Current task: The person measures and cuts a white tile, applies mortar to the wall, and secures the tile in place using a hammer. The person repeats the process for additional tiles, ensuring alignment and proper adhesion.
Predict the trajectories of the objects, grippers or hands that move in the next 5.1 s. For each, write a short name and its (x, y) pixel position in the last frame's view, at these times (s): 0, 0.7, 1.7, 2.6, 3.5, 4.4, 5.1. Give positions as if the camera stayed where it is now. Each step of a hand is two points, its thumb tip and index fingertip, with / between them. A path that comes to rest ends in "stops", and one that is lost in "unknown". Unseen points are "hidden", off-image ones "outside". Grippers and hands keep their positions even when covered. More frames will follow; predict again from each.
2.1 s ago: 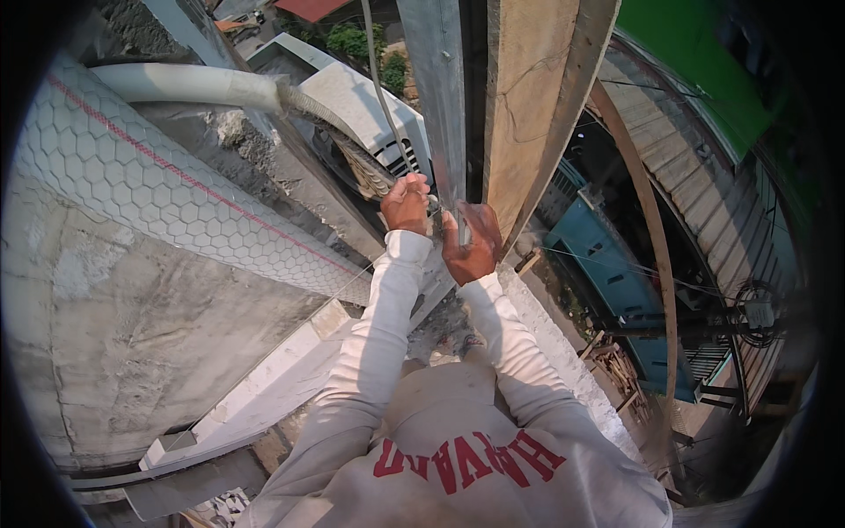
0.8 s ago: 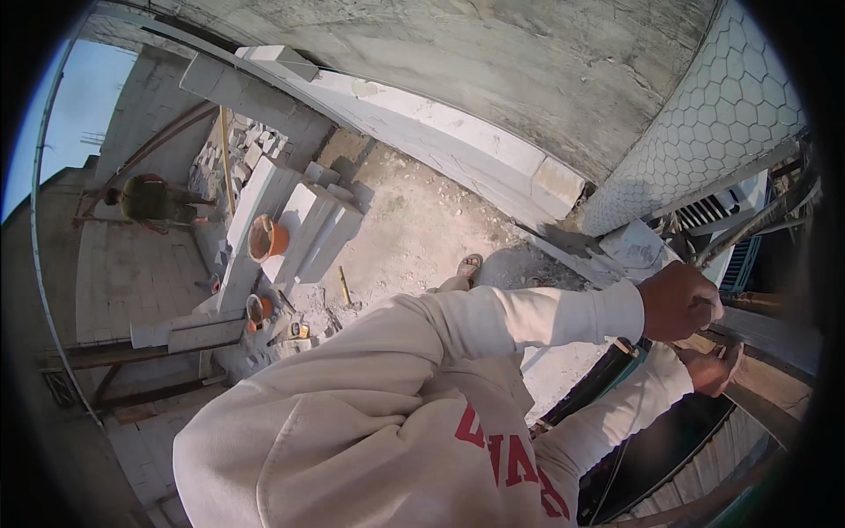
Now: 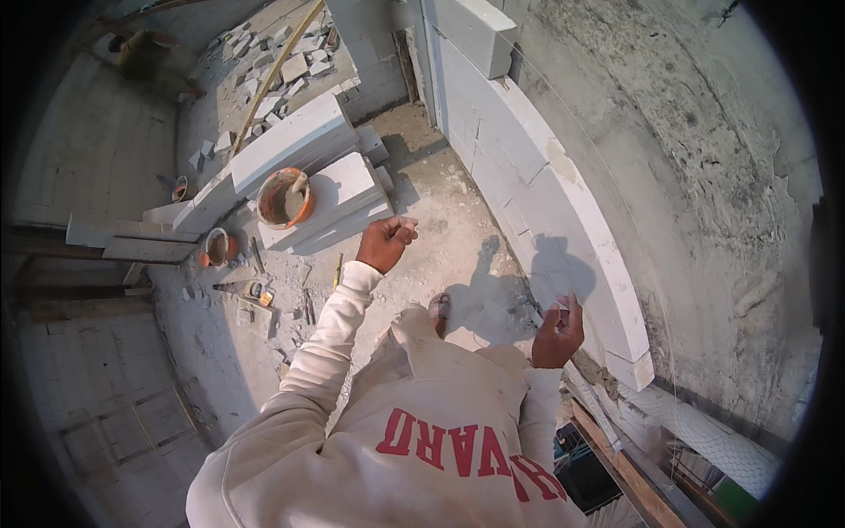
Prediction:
yellow-handled hammer: (338, 273) (338, 273) (339, 290) (450, 112) (464, 92) (529, 63) (516, 49)
left hand: (410, 232)/(415, 233) (397, 377)/(400, 389) (339, 348)/(335, 356) (407, 71)/(404, 80) (473, 8)/(442, 23) outside outside
right hand: (562, 312)/(574, 294) (497, 230)/(499, 232) (351, 281)/(350, 279) (466, 147)/(476, 149) (469, 127)/(481, 141) (540, 98)/(544, 91) (533, 91)/(531, 73)

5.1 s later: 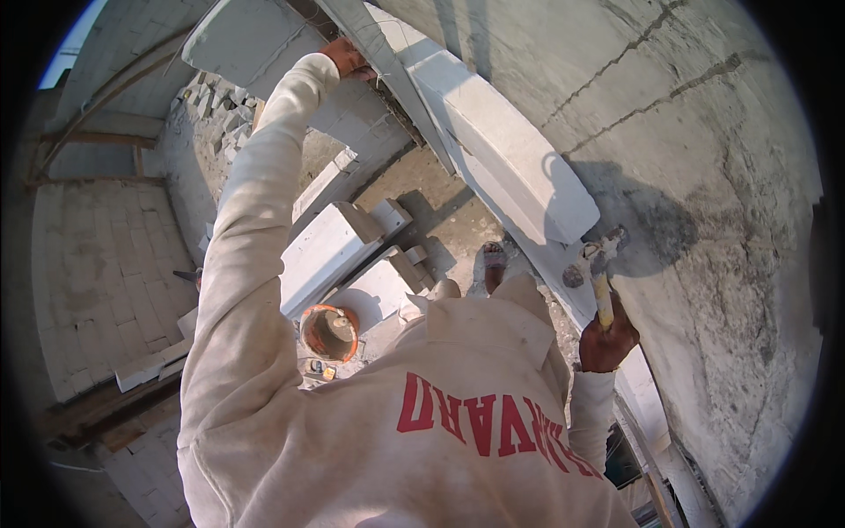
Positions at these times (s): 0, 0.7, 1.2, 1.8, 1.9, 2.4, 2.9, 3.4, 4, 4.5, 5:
yellow-handled hammer: (601, 285) (607, 305) (608, 267) (582, 245) (571, 289) (572, 290) (568, 297) (566, 299) (559, 296) (579, 311) (565, 251)
left hand: (371, 65)/(380, 57) (362, 54)/(368, 57) (441, 102)/(406, 104) (496, 119)/(436, 98) (496, 119)/(437, 98) (492, 120)/(433, 97) (489, 120)/(434, 98) (487, 120)/(430, 98) (500, 121)/(436, 97) (496, 115)/(433, 93) (498, 108)/(432, 86)
right hand: (608, 319)/(610, 291) (613, 323)/(624, 298) (603, 310)/(604, 310) (584, 297)/(586, 296) (570, 329)/(565, 334) (572, 301)/(550, 305) (564, 300)/(541, 304) (567, 301)/(547, 307) (563, 295)/(542, 304) (571, 336)/(557, 352) (584, 255)/(588, 274)

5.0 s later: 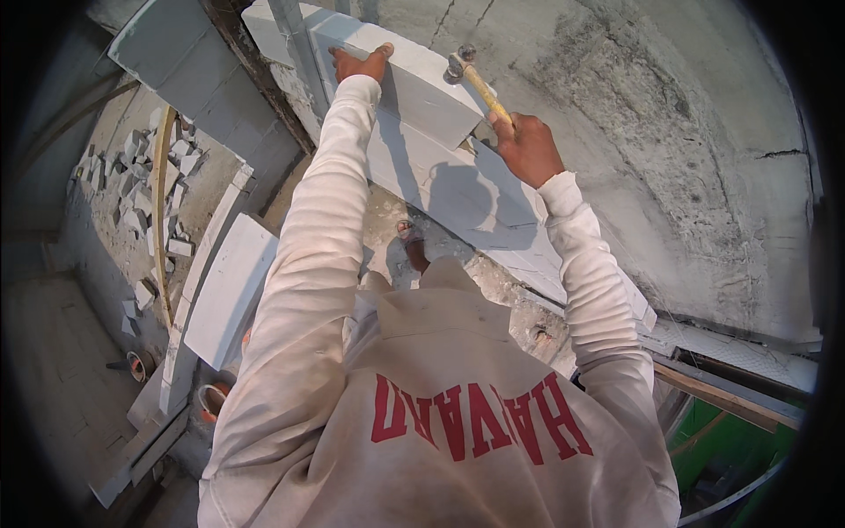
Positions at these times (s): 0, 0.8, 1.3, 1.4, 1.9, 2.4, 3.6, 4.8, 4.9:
yellow-handled hammer: (485, 94) (461, 309) (425, 311) (398, 308) (335, 305) stops
large orange mortar bucket: (270, 349) (270, 349) (270, 349) (270, 349) (287, 340) (308, 344) (486, 280) (449, 235) (440, 242)
mortar trowel: hidden hidden (282, 338) (282, 338) (282, 338) (310, 346) (505, 300) (525, 212) (520, 179)
left hand: (388, 50)/(327, 52) (378, 312)/(364, 305) (417, 428)/(411, 437) (415, 429)/(411, 437) (294, 369)/(297, 363) (308, 378)/(291, 372) (487, 314)/(479, 289) (445, 286)/(431, 265) (437, 293)/(424, 275)
right hand: (500, 113)/(510, 137) (476, 332)/(485, 335) (439, 322)/(448, 316) (414, 318)/(420, 312) (289, 338)/(283, 326) (329, 351)/(324, 343) (518, 329)/(523, 319) (548, 238)/(540, 241) (540, 208)/(536, 208)

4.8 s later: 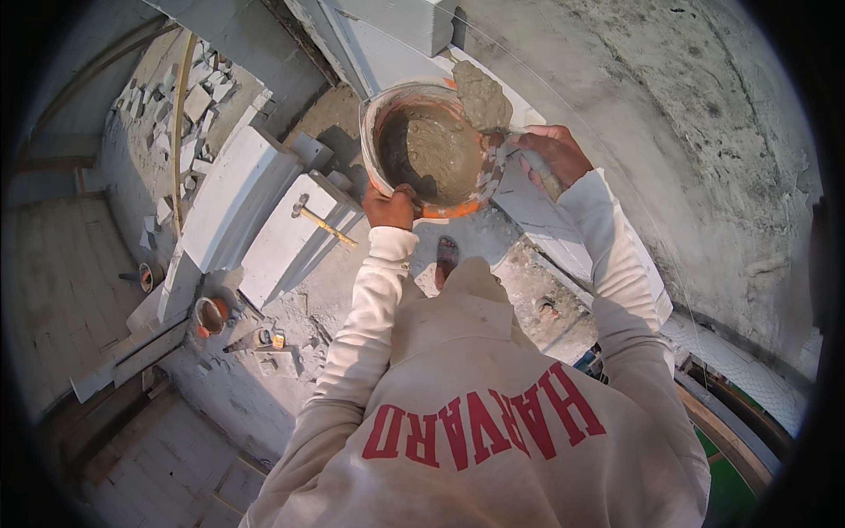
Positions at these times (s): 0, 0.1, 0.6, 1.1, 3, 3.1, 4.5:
large orange mortar bucket: (429, 152) (418, 158) (403, 219) (512, 198) (552, 234) (548, 235) (292, 264)
mortar trowel: (488, 108) (489, 79) (532, 98) (516, 206) (567, 235) (575, 232) (482, 83)
left hand: (401, 192)/(390, 168) (392, 198)/(381, 178) (379, 252)/(367, 233) (474, 220)/(469, 187) (502, 246)/(508, 222) (498, 247)/(503, 224) (285, 301)/(269, 288)
right hand: (517, 142)/(511, 149) (515, 113)/(514, 117) (548, 139)/(553, 134) (533, 247)/(540, 239) (578, 275)/(570, 281) (588, 271)/(581, 276) (491, 102)/(514, 97)

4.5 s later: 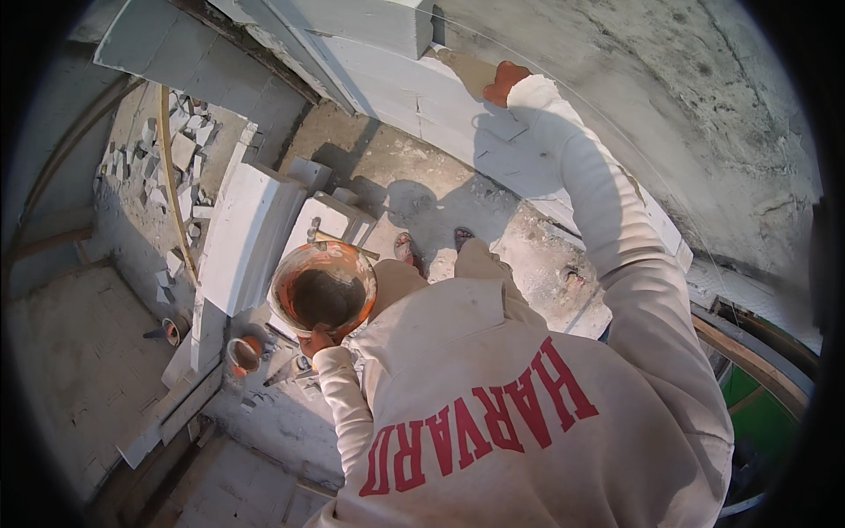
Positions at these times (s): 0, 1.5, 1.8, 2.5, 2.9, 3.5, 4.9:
large orange mortar bucket: (323, 290) (480, 249) (504, 220) (488, 187) (408, 182) (315, 240) (350, 218)
mortar trowel: (474, 75) (651, 227) (613, 200) (465, 197) (453, 87) (423, 60) (517, 92)
left hand: (323, 327)/(305, 318) (370, 279)/(359, 260) (401, 239)/(395, 216) (430, 210)/(427, 184) (352, 240)/(345, 226) (287, 328)/(274, 312) (322, 301)/(310, 285)
right hand: (487, 92)/(507, 82) (654, 244)/(652, 256) (627, 237)/(629, 234) (489, 223)/(494, 238) (446, 139)/(442, 138) (375, 83)/(397, 76) (512, 146)/(521, 129)

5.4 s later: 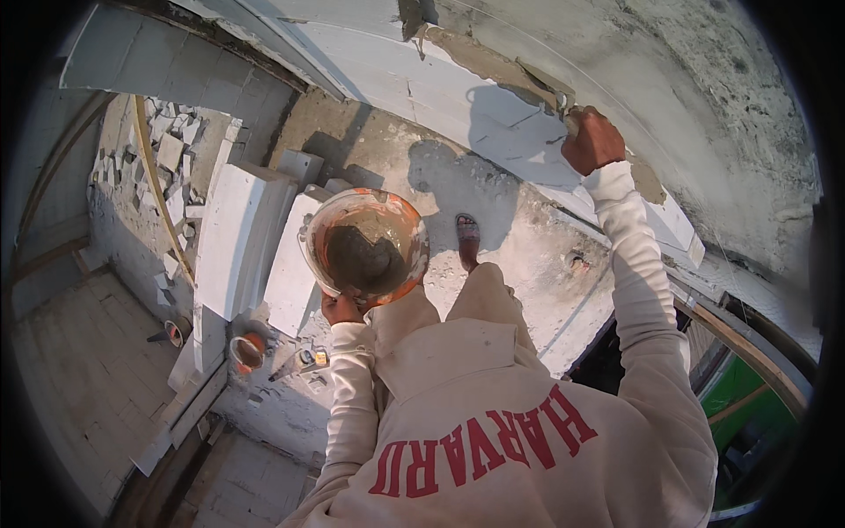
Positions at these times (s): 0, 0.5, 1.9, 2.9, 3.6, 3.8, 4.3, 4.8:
yellow-handled hammer: (322, 238) (322, 238) (322, 238) (242, 216) (235, 211) stops
large orange mortar bucket: (364, 247) (397, 250) (396, 260) (386, 277) stops
mortar trowel: (549, 90) (675, 215) (418, 265) (324, 299) (324, 299) (324, 299) (324, 299) hidden
white block with notched corner: (293, 264) (293, 264) (293, 264) (272, 293) (331, 268) (332, 270) (286, 285) (329, 292)
left hand: (352, 294)/(341, 280) (375, 284)/(363, 273) (405, 270)/(399, 263) (292, 320)/(301, 328) (322, 334)/(330, 343) (306, 338)/(316, 345) (273, 325)/(280, 334) (285, 339)/(298, 334)
right hand: (577, 139)/(573, 119) (655, 246)/(667, 234) (432, 270)/(436, 262) (252, 219)/(255, 207) (337, 195)/(357, 192) (332, 193)/(352, 183) (305, 267)/(277, 263) (353, 288)/(337, 268)

